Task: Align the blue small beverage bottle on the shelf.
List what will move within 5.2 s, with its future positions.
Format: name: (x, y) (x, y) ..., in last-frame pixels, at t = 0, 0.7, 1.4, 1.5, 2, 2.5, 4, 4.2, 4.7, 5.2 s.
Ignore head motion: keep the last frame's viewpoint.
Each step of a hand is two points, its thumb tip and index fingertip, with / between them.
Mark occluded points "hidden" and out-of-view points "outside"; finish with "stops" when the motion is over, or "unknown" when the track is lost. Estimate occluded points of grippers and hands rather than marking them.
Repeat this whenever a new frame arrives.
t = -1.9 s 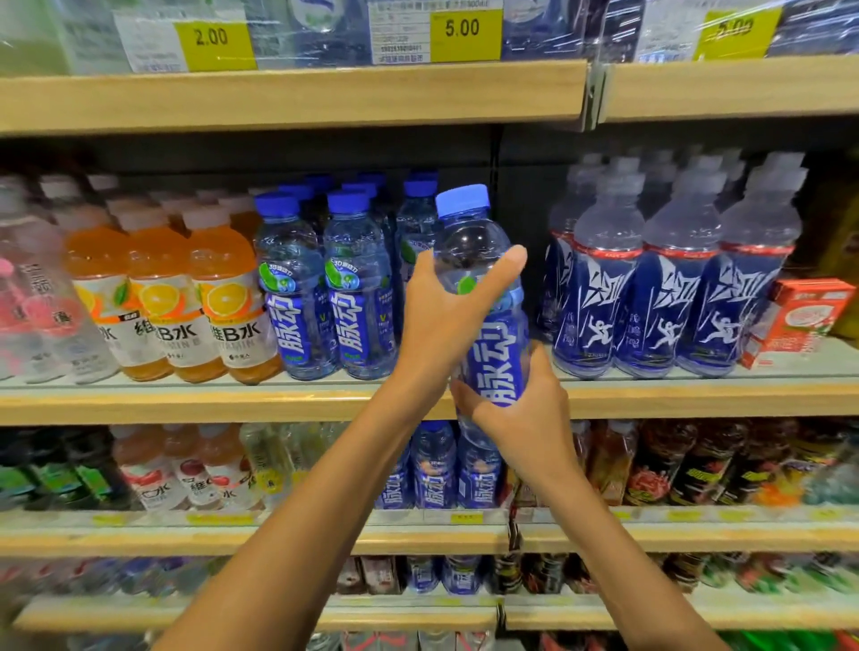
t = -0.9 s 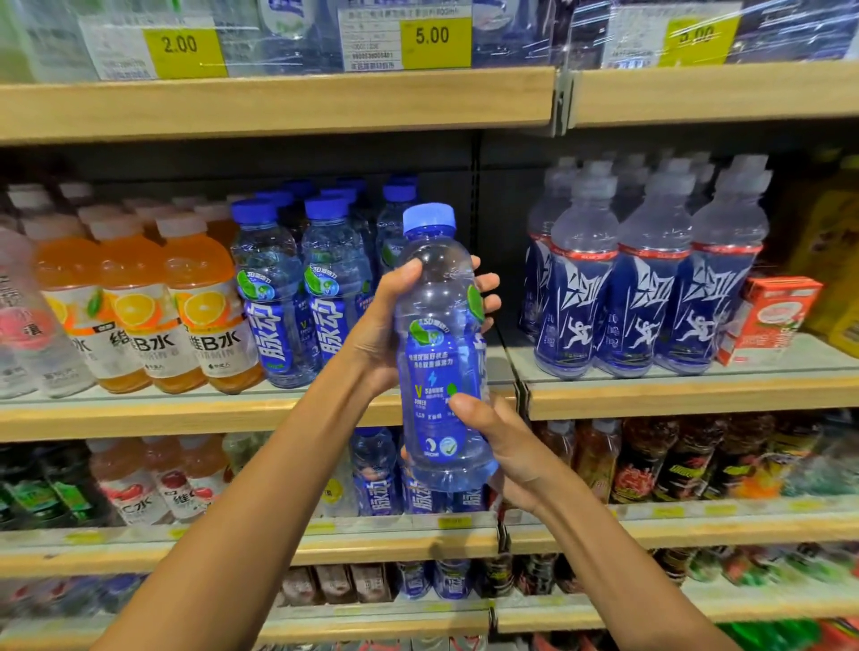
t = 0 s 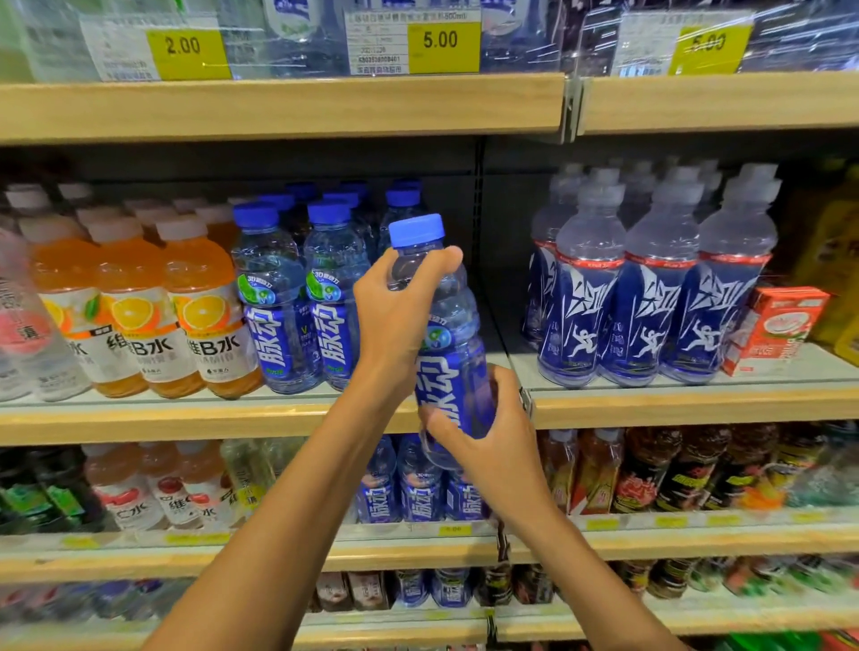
blue-label Mizone bottle: (444, 345) (435, 365) (488, 301) (491, 300) (490, 293) (480, 269) stops
white-label Mizone bottle: (397, 221) (397, 221) (397, 221) (397, 221) (397, 221) (397, 221) (400, 271) (411, 272) (418, 331) (417, 371)
left hand: (455, 256)/(444, 263) (422, 253)/(476, 267) (435, 410)/(428, 391) (434, 410)/(429, 388) (435, 410)/(428, 388) (435, 410)/(427, 390) (427, 407)/(418, 394) (426, 408)/(415, 396) (435, 257)/(433, 269) (415, 269)/(444, 287)
right hand: (419, 412)/(455, 376) (420, 427)/(412, 394) (454, 351)/(497, 319) (453, 351)/(498, 315) (468, 362)/(515, 329) (473, 329)/(501, 326) (393, 326)/(417, 317) (405, 321)/(430, 319) (403, 389)/(426, 350) (468, 369)/(410, 379)

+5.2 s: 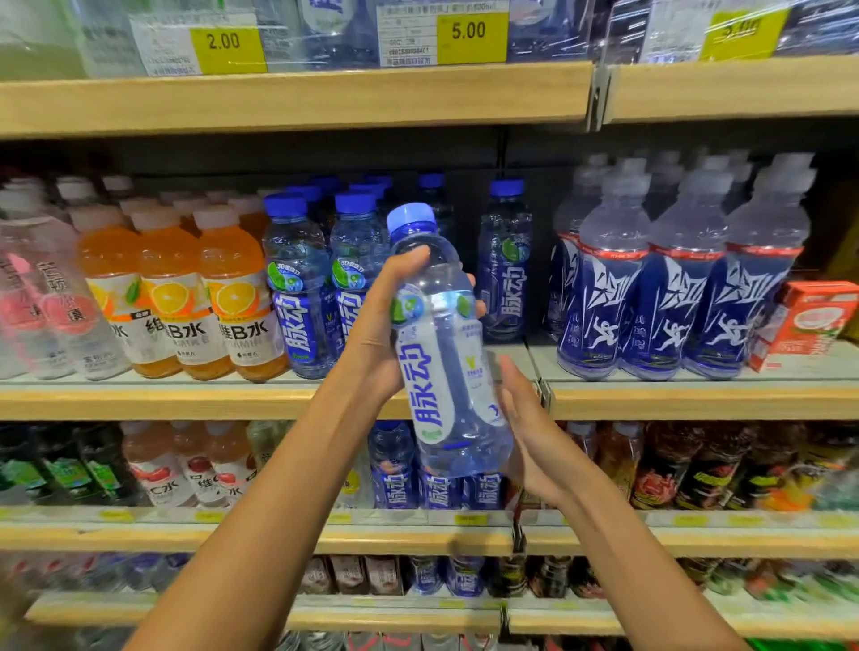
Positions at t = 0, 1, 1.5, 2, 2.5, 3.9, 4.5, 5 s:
white-label Mizone bottle: (444, 344) (466, 340) (454, 348) (462, 352) (481, 342) (530, 302) (512, 292) (508, 273)
left hand: (438, 256)/(466, 275) (491, 247)/(464, 259) (456, 245)/(471, 260) (452, 242)/(476, 266) (509, 253)/(468, 264) (455, 377)/(445, 366) (448, 399)/(443, 376) (447, 398)/(443, 378)
right hand: (489, 353)/(432, 364) (423, 409)/(474, 382) (514, 382)/(426, 394) (467, 423)/(441, 390) (440, 403)/(487, 373) (484, 343)/(527, 323) (482, 345)/(540, 317) (490, 320)/(520, 312)

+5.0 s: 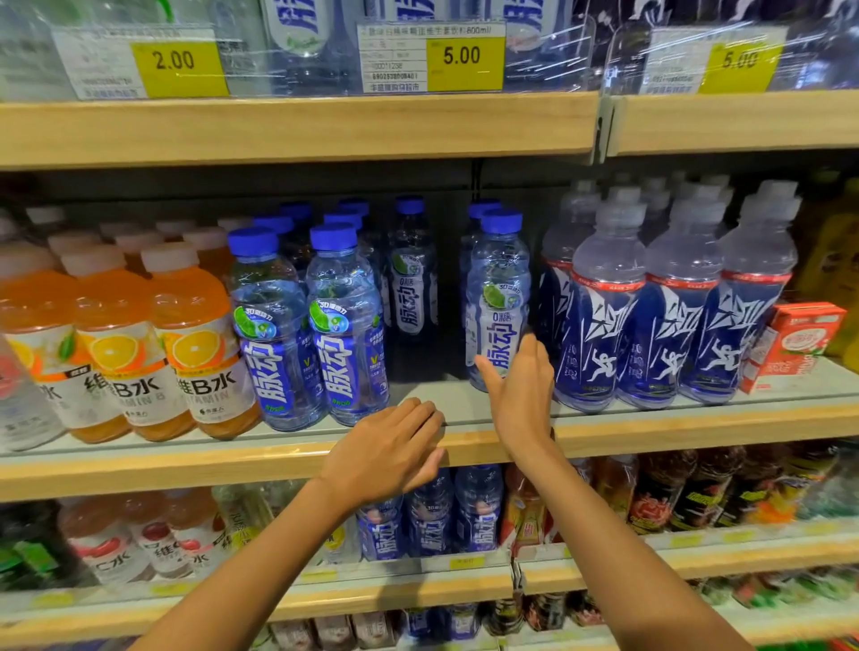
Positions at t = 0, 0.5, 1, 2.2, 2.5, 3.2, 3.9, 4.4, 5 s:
white-label Mizone bottle: (412, 270) (412, 270) (412, 275) (431, 314) (431, 315) (469, 374) (491, 417) (500, 388) (486, 416)
left hand: (443, 444)/(435, 419) (420, 450)/(420, 419) (419, 452)/(423, 416) (423, 454)/(421, 418) (421, 446)/(419, 413) (491, 296)/(471, 288) (479, 312)/(523, 312) (475, 301)/(472, 314) (498, 326)/(498, 312)
right hand: (482, 353)/(512, 343) (497, 350)/(518, 335) (402, 333)/(441, 322) (407, 376)/(445, 354) (400, 375)/(436, 354) (434, 466)/(463, 405) (515, 432)/(413, 470) (479, 443)/(482, 421) (550, 438)/(469, 440)

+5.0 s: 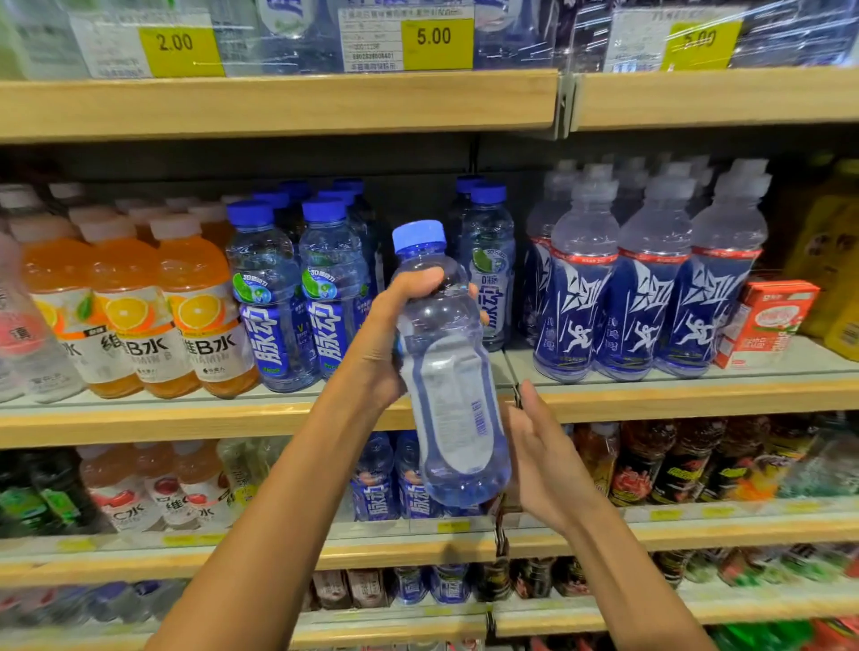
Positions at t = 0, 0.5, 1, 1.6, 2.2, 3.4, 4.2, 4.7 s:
white-label Mizone bottle: (450, 368) (460, 372) (466, 352) (448, 384) (502, 318) (492, 294) stops
left hand: (460, 285)/(469, 278) (462, 268)/(495, 279) (497, 271)/(467, 269) (464, 285)/(489, 278) (431, 383)/(427, 375) (430, 413)/(431, 385) (318, 420)/(331, 392) (314, 418)/(328, 391)
right hand: (507, 388)/(442, 397) (443, 445)/(430, 417) (417, 420)/(474, 360) (422, 438)/(420, 395) (459, 358)/(504, 327) (483, 350)/(508, 319) (313, 340)/(361, 320) (319, 337)/(369, 312)

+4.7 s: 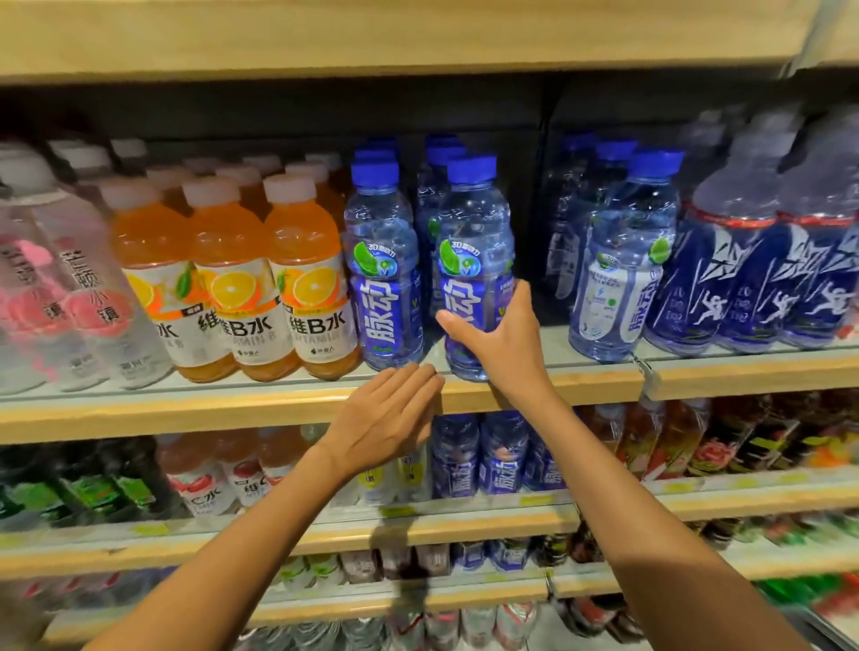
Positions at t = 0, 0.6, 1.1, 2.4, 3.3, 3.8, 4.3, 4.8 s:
blue-label Mizone bottle: (475, 268) (511, 341) (523, 312) (505, 304) (562, 305) (570, 314) (590, 357) (566, 283)
left hand: (429, 399)/(435, 370) (531, 244)/(493, 237) (507, 202)/(518, 202) (522, 216)/(498, 214) (566, 206)/(519, 206) (544, 210)/(538, 216) (502, 231)/(542, 230) (487, 247)/(503, 270)
right hand: (438, 313)/(483, 284) (450, 385)/(478, 340) (552, 337)/(444, 345) (505, 336)/(484, 318) (471, 344)/(512, 321) (527, 372)/(506, 332) (492, 415)/(447, 367) (482, 345)/(518, 300)

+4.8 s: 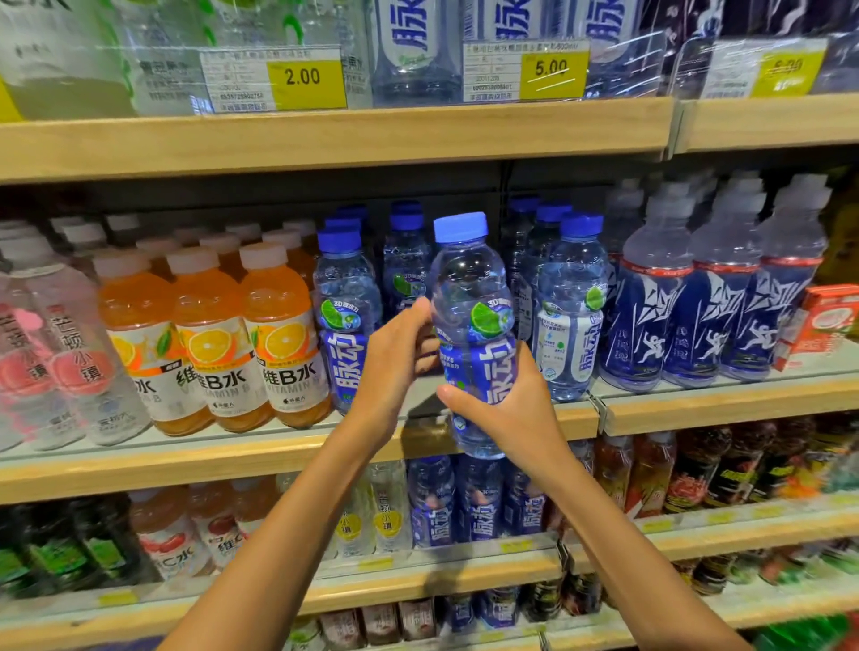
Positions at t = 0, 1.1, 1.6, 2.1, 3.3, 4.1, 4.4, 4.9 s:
blue-label Mizone bottle: (475, 336) (495, 305) (488, 289) (499, 290) stops
blue-label Mizone bottle: (407, 268) (407, 268) (407, 268) (404, 287) (475, 333) (484, 423) (497, 439) (491, 421)
left hand: (437, 301)/(454, 321) (448, 434)/(440, 411) (434, 436)/(432, 409) (422, 444)/(424, 408) (420, 439)/(422, 406) (484, 331)/(473, 329) (461, 320)/(482, 327) (445, 307)/(470, 329)
right hand: (437, 390)/(471, 346) (479, 362)/(522, 334) (483, 341)/(507, 332) (400, 349)/(433, 330) (435, 379)/(481, 353) (427, 465)/(455, 427) (507, 416)/(416, 440) (466, 447)/(450, 428)

